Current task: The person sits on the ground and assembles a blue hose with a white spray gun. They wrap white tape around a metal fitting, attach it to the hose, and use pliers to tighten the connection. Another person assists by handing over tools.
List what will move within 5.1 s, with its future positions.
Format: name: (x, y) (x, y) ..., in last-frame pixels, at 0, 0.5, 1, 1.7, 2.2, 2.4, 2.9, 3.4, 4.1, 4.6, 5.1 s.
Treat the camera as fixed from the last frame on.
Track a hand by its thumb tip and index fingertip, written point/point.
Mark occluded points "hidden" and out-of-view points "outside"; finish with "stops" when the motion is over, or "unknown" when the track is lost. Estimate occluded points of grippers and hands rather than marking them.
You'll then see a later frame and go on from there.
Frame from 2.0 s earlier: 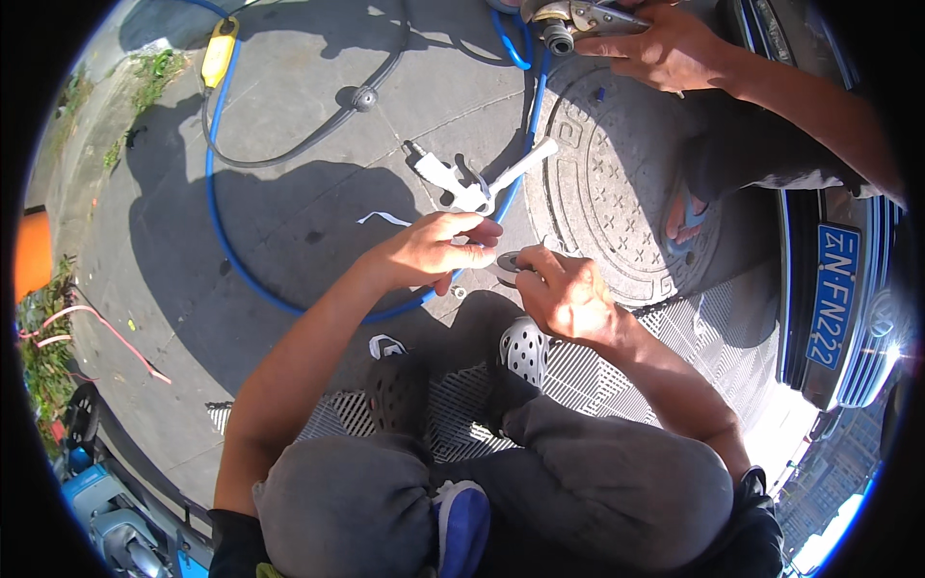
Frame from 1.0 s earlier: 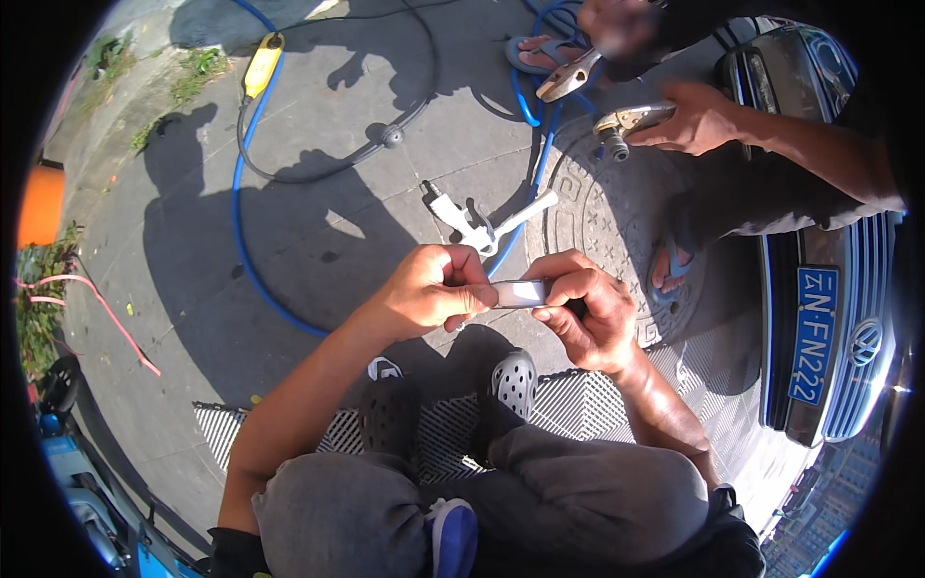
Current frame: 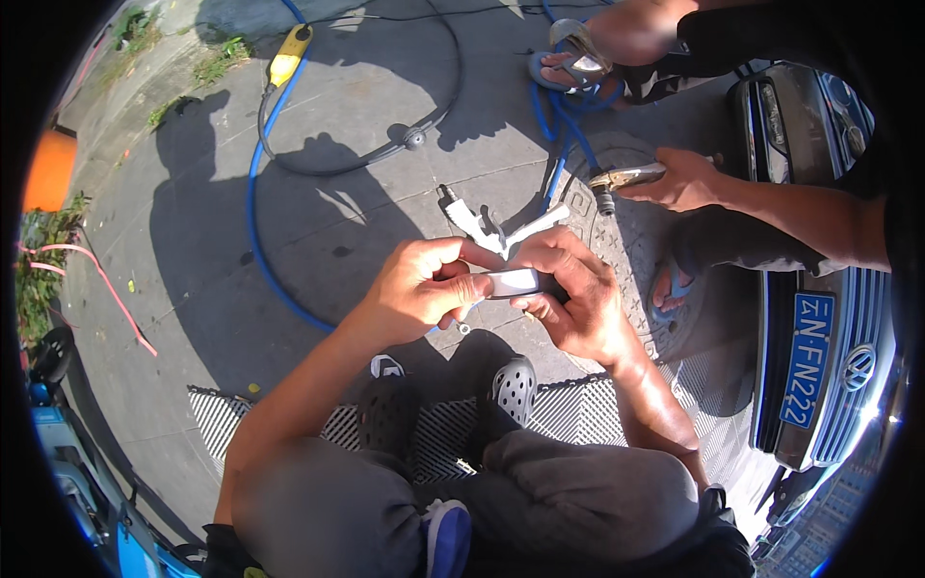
roll of white thread tape: (516, 283) (514, 276) (508, 281) (505, 282) (494, 302) (486, 288) (492, 278) (481, 275) (487, 273) (487, 274) (468, 284)
left hand: (489, 284)/(495, 272) (492, 292)/(501, 271) (486, 285)/(490, 273) (481, 297)/(496, 279) (472, 300)/(461, 301) (466, 284)/(458, 286) (460, 289)/(449, 300) (455, 279)/(449, 293) (451, 279)/(442, 293) (453, 281)/(452, 291) (449, 282)/(436, 297)
right hand: (512, 303)/(520, 263) (537, 305)/(522, 251) (509, 305)/(511, 262) (534, 306)/(514, 244) (507, 319)/(491, 284) (499, 301)/(492, 274) (503, 293)/(500, 258) (512, 300)/(495, 247) (480, 302)/(478, 260) (493, 302)/(474, 250) (463, 307)/(466, 255)

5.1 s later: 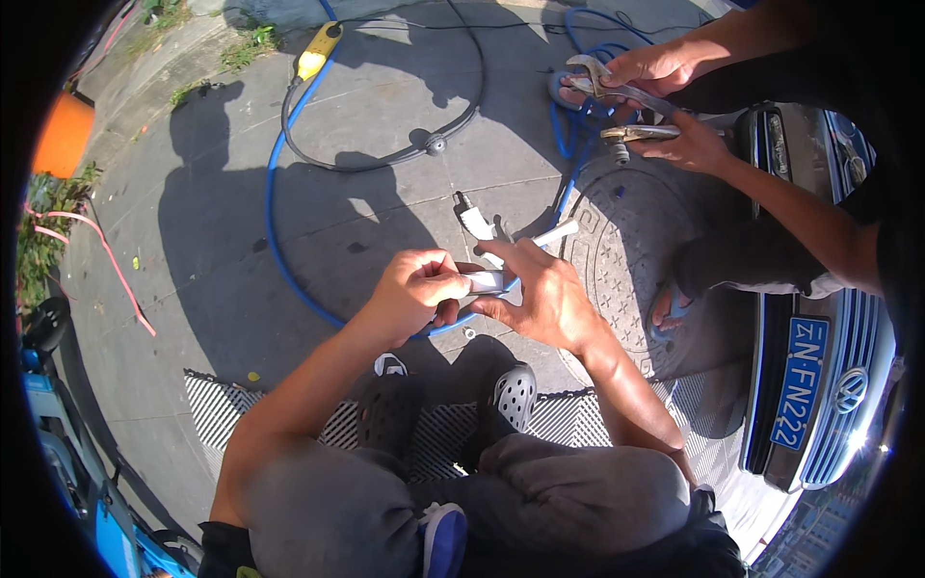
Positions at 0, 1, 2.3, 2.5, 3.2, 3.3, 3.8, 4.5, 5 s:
roll of white thread tape: (488, 282) (533, 271) (441, 286) (370, 314) (315, 337) (315, 337) (315, 337) (315, 337) hidden
small dark threaded fitting: (438, 306) hidden hidden hidden (311, 392) (311, 392) hidden hidden hidden
silver adjustable wrench: (629, 91) (629, 91) (629, 91) (629, 91) (630, 80) (624, 79) (588, 100) (579, 342) (561, 354)
blue hose: (280, 264) (280, 264) (280, 264) (280, 264) (280, 264) (280, 264) (280, 264) (340, 237) (297, 243)
metal hose coupler: (620, 153) (620, 153) (620, 153) (620, 153) (620, 153) (620, 153) (620, 153) (560, 183) (474, 183)
left hand: (467, 280)/(454, 293) (463, 282)/(458, 294) (448, 289)/(448, 288) (382, 326)/(367, 313) (315, 364)/(288, 331) (334, 342)/(314, 311) (592, 196)/(583, 223) (575, 152)/(580, 176) (493, 163)/(493, 187)
right hand: (479, 305)/(485, 256) (540, 304)/(515, 256) (447, 315)/(447, 259) (444, 336)/(437, 297) (646, 136)/(666, 112) (652, 121)/(671, 96) (608, 146)/(621, 150) (575, 360)/(583, 361) (561, 344)/(572, 341)

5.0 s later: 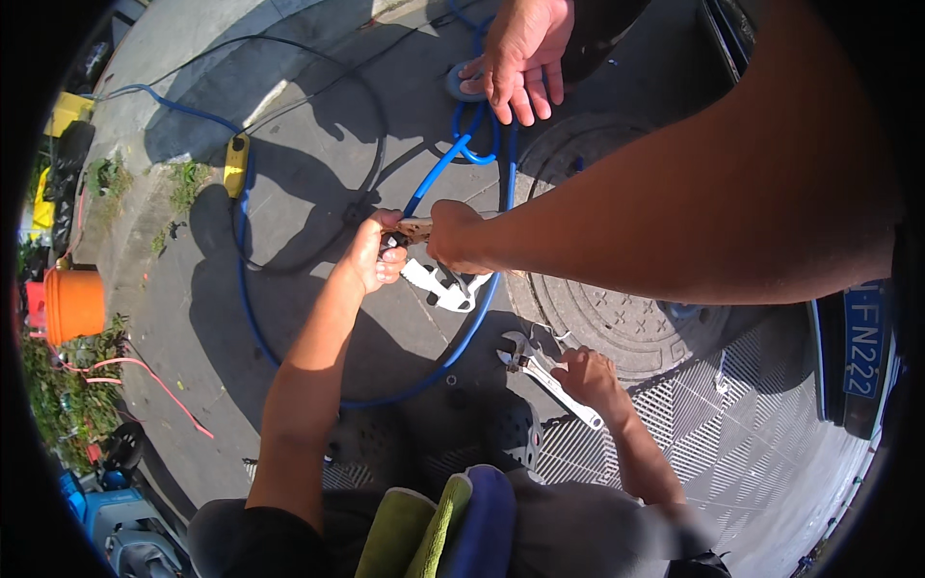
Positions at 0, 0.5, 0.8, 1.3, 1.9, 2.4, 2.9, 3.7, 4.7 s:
metal locking pliers: (421, 227) (421, 227) (418, 256) (470, 282) (456, 284) (425, 254) (419, 246) (425, 240) (452, 271)
blue hose: (269, 351) (282, 362) (282, 364) (283, 365) (280, 360) (282, 365) (276, 362) (266, 344) (269, 351)
left hand: (401, 214)/(409, 240) (436, 235)/(436, 249) (441, 238)/(442, 253) (412, 235)/(414, 248) (420, 256)/(422, 246) (414, 250)/(415, 243) (422, 259)/(416, 251) (415, 257)/(408, 245) (444, 249)/(452, 263)
right hand: (554, 368)/(568, 361) (459, 268)/(462, 278) (445, 282)/(443, 291) (526, 303)/(488, 288) (485, 335)/(466, 319) (469, 305)/(472, 289) (465, 297)/(475, 289) (463, 292)/(468, 288) (483, 310)/(496, 317)

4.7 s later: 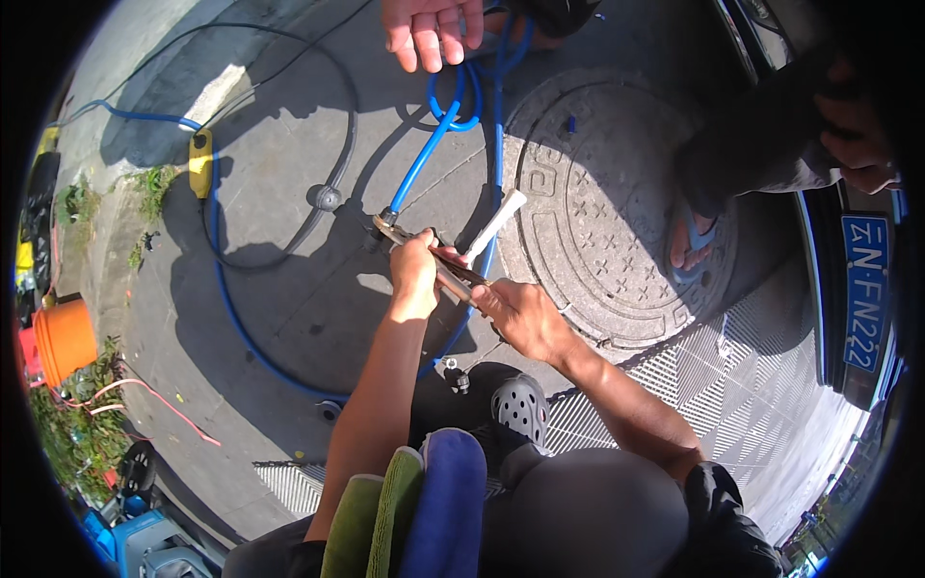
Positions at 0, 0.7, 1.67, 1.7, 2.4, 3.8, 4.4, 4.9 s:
silver adjustable wrench: hidden hidden hidden hidden hidden (551, 324) (528, 241) (510, 249)
left hand: (428, 229)/(438, 242) (429, 232)/(437, 242) (423, 234)/(433, 243) (424, 234)/(434, 243) (427, 234)/(435, 246) (375, 208)/(402, 225) (404, 211)/(418, 211) (398, 214)/(412, 213)
right hand: (477, 295)/(491, 298) (486, 304)/(482, 333) (469, 317)/(470, 333) (470, 317)/(465, 337) (471, 326)/(486, 320) (543, 342)/(543, 329) (474, 238)/(501, 254) (457, 237)/(457, 245)

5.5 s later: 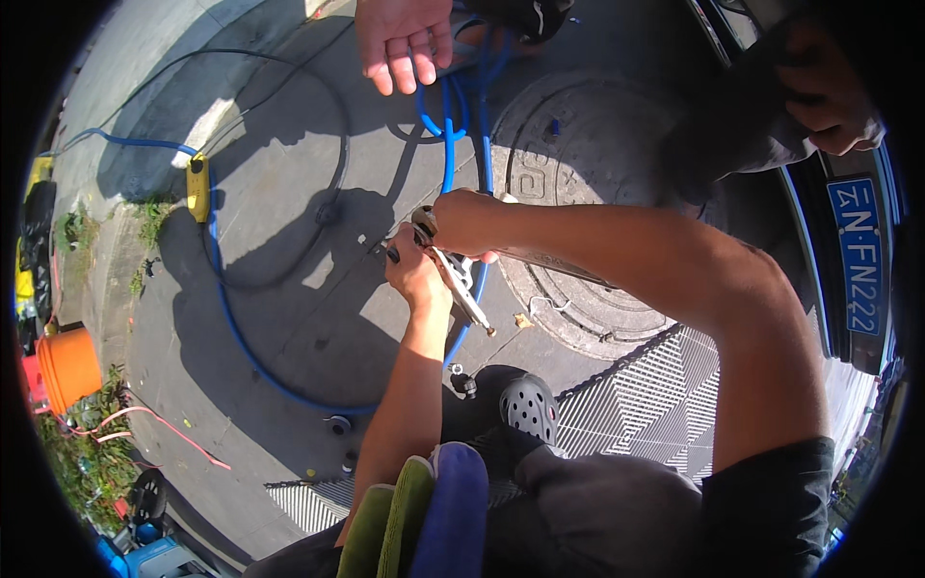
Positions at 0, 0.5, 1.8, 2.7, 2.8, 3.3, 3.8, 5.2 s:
silver adjustable wrench: (513, 253) (499, 288) (563, 280) stops
metal locking pliers: (455, 282) (464, 268) (407, 274) (370, 263) (379, 258) (381, 268) (379, 267) (388, 278)
metal hose coupler: (393, 253) hidden hidden hidden (337, 219) hidden hidden hidden
left hand: (402, 223)/(416, 220) (412, 207)/(433, 214) (362, 198)/(387, 221) (341, 201)/(364, 218) (350, 193)/(374, 212) (355, 201)/(377, 218) (350, 206)/(372, 220) (360, 212)/(382, 226)
right hand: (447, 240)/(461, 250) (493, 277)/(492, 270) (470, 226)/(464, 199) (367, 210)/(384, 213) (369, 208)/(390, 216) (375, 213)/(389, 214) (382, 215)/(385, 204) (394, 233)/(392, 221)

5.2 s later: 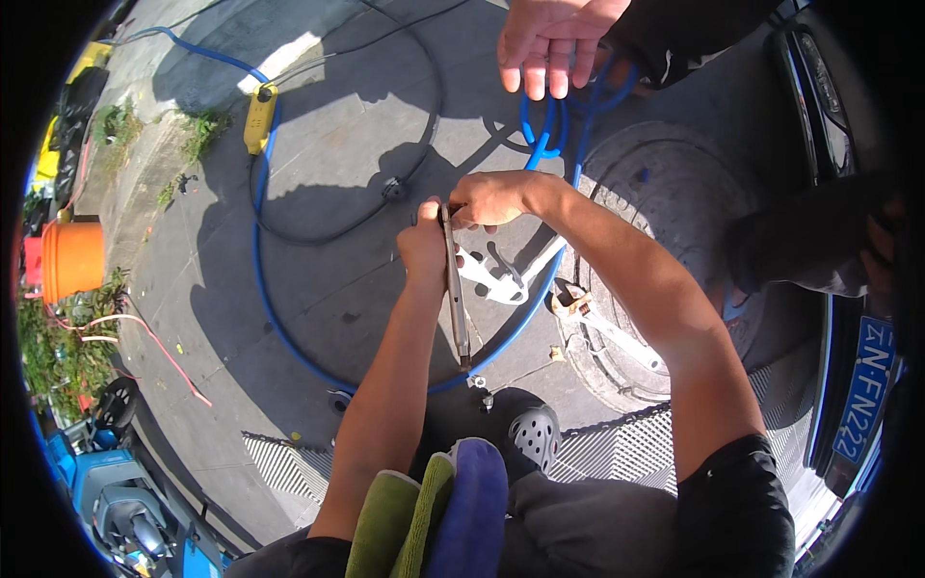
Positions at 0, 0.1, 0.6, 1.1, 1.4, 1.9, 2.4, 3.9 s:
metal locking pliers: (455, 286) (457, 283) (455, 286) (442, 287) (434, 310) stops
left hand: (433, 201)/(451, 222) (434, 194)/(453, 219) (431, 199)/(451, 222) (414, 202)/(429, 226) (391, 237)/(367, 240) (485, 201)/(482, 187) (496, 196)/(494, 184) (466, 227)/(474, 242)
right hand: (463, 235)/(462, 219) (466, 227)/(462, 211) (461, 224)/(461, 206) (484, 221)/(487, 198) (482, 238)/(486, 206) (506, 199)/(504, 188) (505, 195)/(506, 194) (488, 231)/(485, 217)

